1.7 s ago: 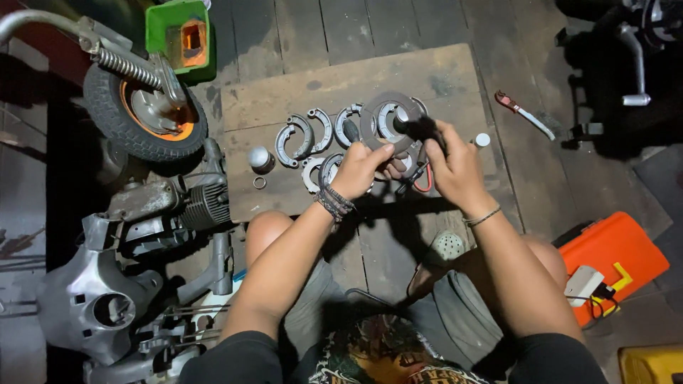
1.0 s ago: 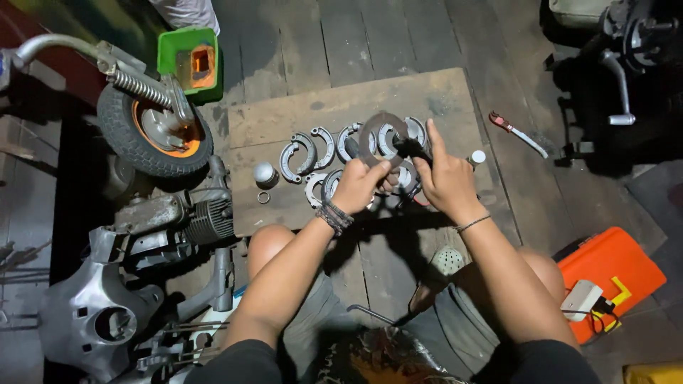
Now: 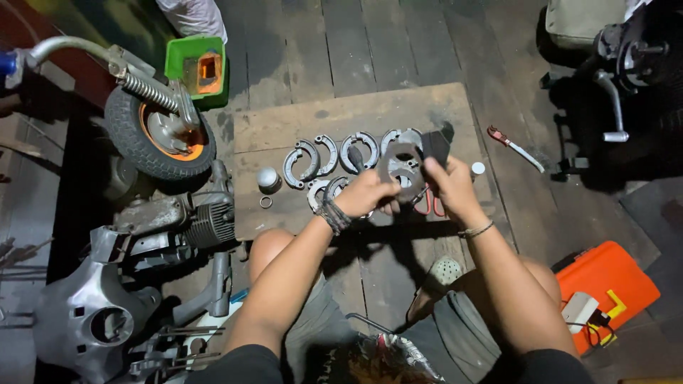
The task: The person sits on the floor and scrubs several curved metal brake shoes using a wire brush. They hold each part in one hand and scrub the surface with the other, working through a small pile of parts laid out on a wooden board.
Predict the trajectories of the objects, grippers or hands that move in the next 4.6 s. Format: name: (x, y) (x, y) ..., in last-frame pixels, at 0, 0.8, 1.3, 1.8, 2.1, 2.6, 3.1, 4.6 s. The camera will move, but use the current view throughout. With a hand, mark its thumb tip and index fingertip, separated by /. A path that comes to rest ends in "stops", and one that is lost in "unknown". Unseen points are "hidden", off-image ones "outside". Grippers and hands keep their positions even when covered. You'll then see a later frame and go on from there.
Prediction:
brown ring-shaped clutch plate: (402, 171) (399, 153) (372, 133) (383, 143) (388, 147) (352, 124) (395, 153) (379, 137)
dark flat metal file: (435, 147) (424, 154) (421, 149) (415, 158) (415, 159) (426, 151) (444, 137) (435, 144)
left hand: (400, 186)/(398, 201) (408, 177)/(410, 191) (381, 153)/(385, 167) (390, 166)/(395, 178) (392, 167)/(397, 179) (362, 147)/(371, 154) (398, 177)/(398, 188) (381, 153)/(387, 148)
right hand: (424, 160)/(425, 166) (421, 166)/(426, 149) (429, 163)/(432, 159) (424, 165)/(422, 158) (423, 166)/(422, 160) (434, 158)/(436, 155) (439, 153)/(438, 150) (438, 153)/(438, 145)

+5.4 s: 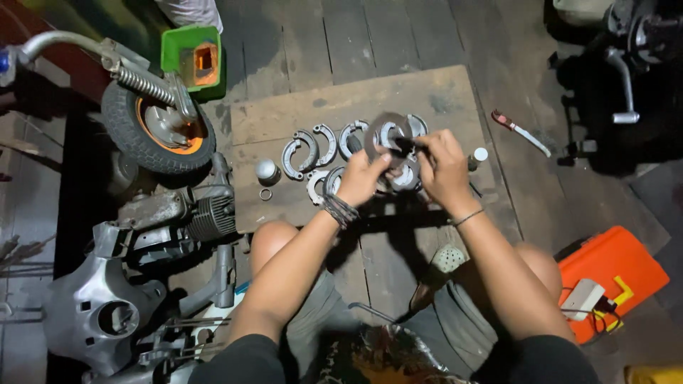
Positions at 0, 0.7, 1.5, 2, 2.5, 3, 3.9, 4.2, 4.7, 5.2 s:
brown ring-shaped clutch plate: (388, 139) (353, 116) (392, 136) (357, 118) (397, 147) (384, 134) (382, 138) (347, 125) (359, 147) (351, 177)
dark flat metal file: (413, 144) (435, 131) (410, 145) (434, 133) (441, 126) (433, 123) (400, 149) (433, 132) (421, 164) (418, 193)
left hand: (390, 157)/(394, 154) (356, 134)/(362, 128) (390, 157)/(394, 154) (358, 135)/(366, 130) (388, 157)/(391, 154) (399, 151)/(401, 148) (397, 162)/(399, 155) (364, 140)/(367, 143) (368, 160)/(372, 159) (354, 189)/(356, 190)
right hand: (421, 152)/(414, 140) (443, 142)/(441, 133) (422, 152)/(413, 140) (441, 143)/(439, 135) (422, 141)/(435, 134) (431, 136)/(435, 129) (414, 151)/(410, 140) (440, 142)/(444, 138) (412, 172)/(420, 184) (404, 212)/(415, 205)

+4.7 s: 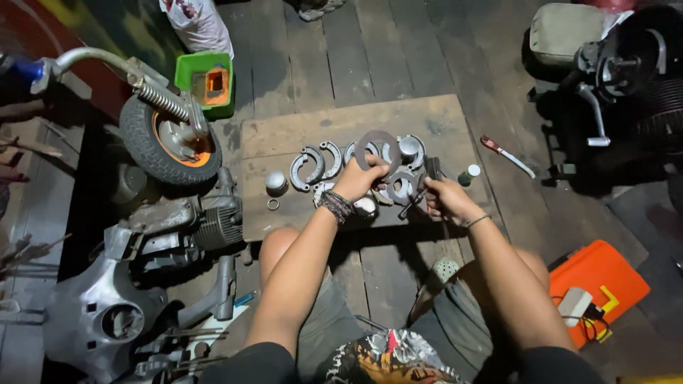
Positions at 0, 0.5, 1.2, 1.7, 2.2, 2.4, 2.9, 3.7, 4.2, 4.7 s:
brown ring-shaped clutch plate: (378, 154) (369, 180) (361, 159) (368, 141) (373, 150) (370, 149) (366, 154) (400, 142) (369, 141) (378, 148)
dark flat metal file: (433, 173) (427, 203) (411, 142) (414, 131) (398, 144) (408, 138) (442, 124) (446, 135) (408, 144) (391, 155)
left hand: (386, 165)/(389, 165) (371, 191)/(373, 193) (365, 170)/(367, 160) (373, 159)/(385, 136) (374, 161)/(388, 140) (373, 165)/(388, 141) (367, 168)/(381, 145) (399, 153)/(403, 143) (368, 145)/(377, 142) (374, 158)/(377, 153)
right hand: (425, 180)/(431, 191) (414, 220)/(424, 216) (420, 147)/(414, 149) (417, 136)/(415, 128) (409, 146)/(400, 139) (423, 140)/(415, 133) (447, 135)/(447, 127) (424, 140)/(435, 144) (411, 152)/(412, 147) (402, 160)/(399, 148)

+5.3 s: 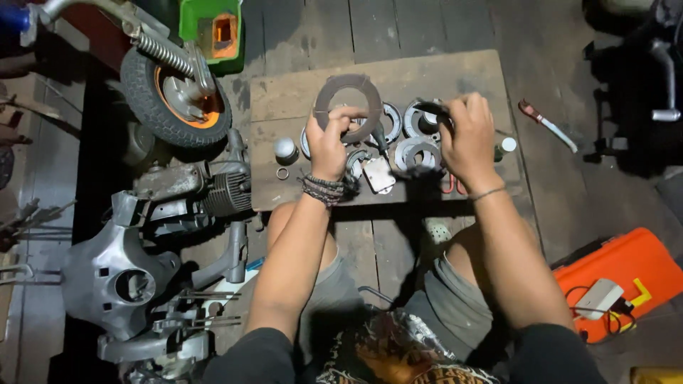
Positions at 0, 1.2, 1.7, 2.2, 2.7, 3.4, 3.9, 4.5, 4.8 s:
brown ring-shaped clutch plate: (348, 108) (374, 119) (353, 112) (406, 130) (386, 122) (385, 125) (390, 133) stops
dark flat metal file: (435, 110) (414, 126) (461, 100) (455, 108) (431, 118) (412, 128) (411, 136) stops
left hand: (346, 119)/(351, 111) (368, 127)/(368, 105) (346, 119)/(346, 110) (396, 124)/(396, 95) (379, 124)/(375, 93) (379, 130)/(372, 97) (386, 141)/(389, 102) (387, 139)/(385, 98) (388, 139)/(391, 101)
right hand: (443, 123)/(445, 114) (424, 126)/(420, 122) (461, 112)/(464, 102) (427, 118)/(438, 113) (438, 123)/(442, 118) (417, 132)/(420, 125) (416, 142)/(415, 133) stops

